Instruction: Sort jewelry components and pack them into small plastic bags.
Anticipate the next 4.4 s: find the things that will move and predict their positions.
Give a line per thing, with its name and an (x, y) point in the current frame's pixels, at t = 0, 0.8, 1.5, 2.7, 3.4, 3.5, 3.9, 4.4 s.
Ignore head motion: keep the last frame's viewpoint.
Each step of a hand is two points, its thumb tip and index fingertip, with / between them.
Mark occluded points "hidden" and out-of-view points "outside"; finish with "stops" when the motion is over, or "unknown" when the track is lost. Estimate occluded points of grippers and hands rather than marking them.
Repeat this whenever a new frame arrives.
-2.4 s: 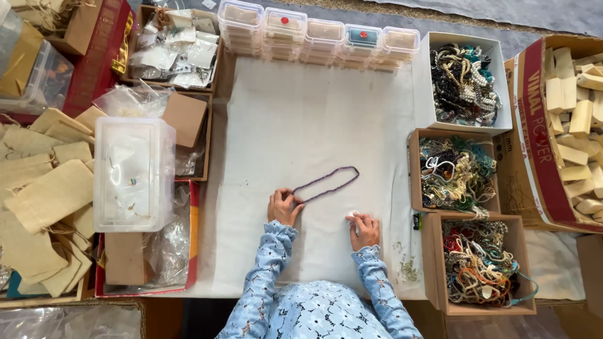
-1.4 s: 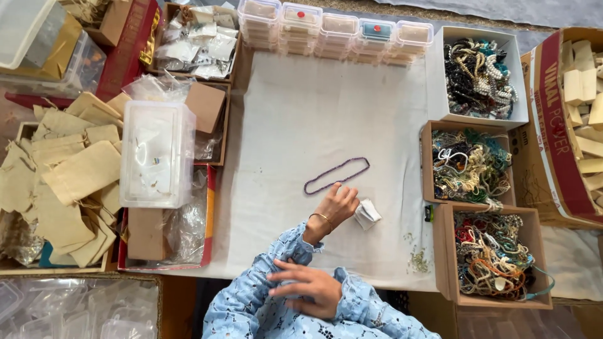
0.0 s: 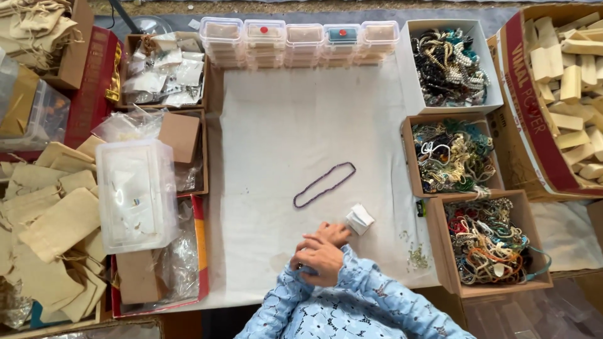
purple bead necklace: (324, 185) (325, 187) (325, 194) (329, 195) stops
left hand: (340, 237)/(340, 232) (303, 208)/(295, 198) (297, 205)/(291, 203) (300, 210)/(294, 200) (300, 209)/(294, 199) (299, 209)/(294, 200) (299, 209)/(295, 206) (295, 212)/(294, 205)
right hand: (305, 276)/(294, 266) (327, 201)/(325, 186) (355, 182)/(353, 178) (359, 188)/(356, 181) (358, 198)/(355, 182) (360, 196)/(356, 184) (363, 196)/(363, 188) (371, 191)/(363, 188)

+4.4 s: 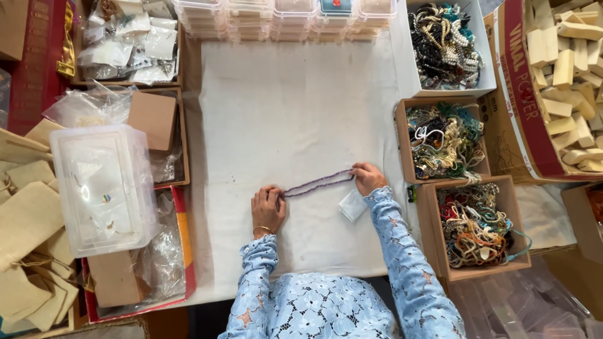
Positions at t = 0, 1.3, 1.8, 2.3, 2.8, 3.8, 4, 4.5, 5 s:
small white wiping cloth: (353, 205) (351, 201) (345, 181) (310, 181) (288, 190) (345, 171) (317, 174) (349, 172) (310, 184)
right hand: (360, 174)/(351, 171) (342, 201)/(357, 182) (350, 189)/(343, 178) (318, 190)/(308, 179) (296, 198)/(287, 187) (352, 181)/(344, 166) (322, 185)/(317, 172) (354, 180)/(348, 165) (319, 190)/(308, 178)

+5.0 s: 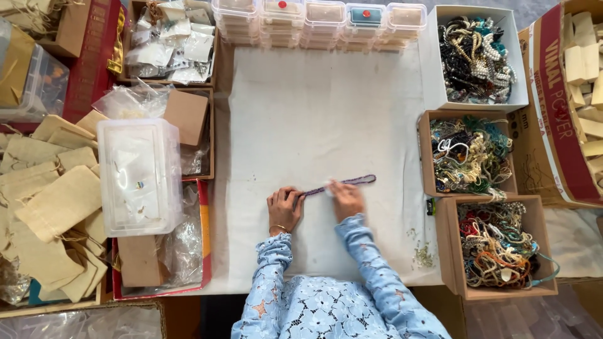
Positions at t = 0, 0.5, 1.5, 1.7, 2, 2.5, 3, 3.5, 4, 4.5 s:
small white wiping cloth: (330, 187) (330, 182) (325, 189) (371, 180) (316, 186) (370, 179) (374, 180) (376, 183) (319, 191) (311, 196)
right hand: (338, 194)/(329, 182) (333, 192)/(329, 180) (331, 195)/(324, 186) (373, 189)/(368, 175) (323, 197)/(318, 184) (375, 188)/(369, 172) (376, 183)/(371, 171) (382, 189)/(374, 174) (333, 196)/(325, 187) (320, 203)/(309, 193)

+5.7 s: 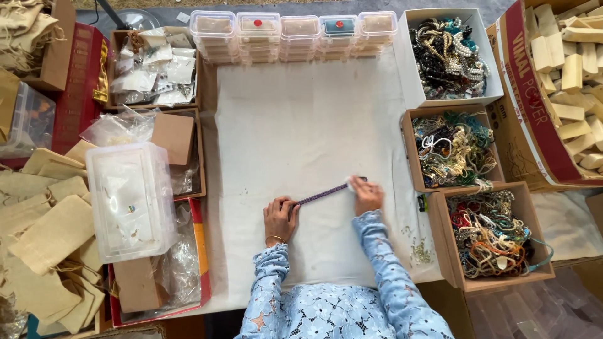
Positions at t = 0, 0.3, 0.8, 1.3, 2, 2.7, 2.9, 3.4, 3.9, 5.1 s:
small white wiping cloth: (351, 184) (315, 190) (358, 183) (303, 201) (299, 204) (296, 204) (321, 191) (363, 182) (361, 174) (348, 176)
right hand: (359, 190)/(350, 177) (324, 198)/(319, 185) (365, 193)/(355, 177) (314, 207)/(302, 197) (306, 215)/(298, 199) (304, 213)/(296, 200) (332, 199)/(320, 186) (365, 188)/(361, 176) (366, 178)/(361, 171) (356, 184)/(350, 171)

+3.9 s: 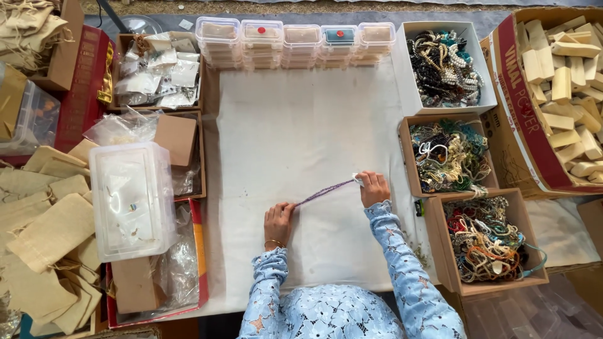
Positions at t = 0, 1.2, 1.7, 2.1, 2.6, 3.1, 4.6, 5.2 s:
small white wiping cloth: (358, 179) (345, 181) (349, 186) (301, 206) (359, 184) (361, 187) (301, 208) (300, 208)
right hand: (362, 183)/(358, 175) (353, 189)/(347, 176) (360, 194)/(349, 181) (312, 214)/(302, 200) (365, 191)/(357, 176) (362, 190)/(360, 180) (308, 216)/(298, 207) (303, 216)/(299, 205)

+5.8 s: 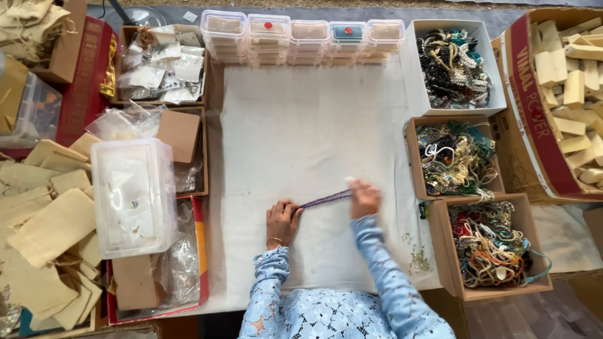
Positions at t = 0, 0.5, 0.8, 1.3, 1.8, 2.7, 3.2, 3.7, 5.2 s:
small white wiping cloth: (351, 183) (360, 184) (327, 190) (362, 183) (363, 189) (362, 187) (363, 177) (317, 198) (354, 184)
right hand: (354, 188)/(350, 179) (370, 195)/(359, 181) (335, 198)/(328, 188) (369, 189)/(363, 179) (363, 195)/(362, 182) (367, 189)/(359, 182) (369, 183)/(364, 171) (329, 204)/(317, 194) (363, 191)/(356, 181)

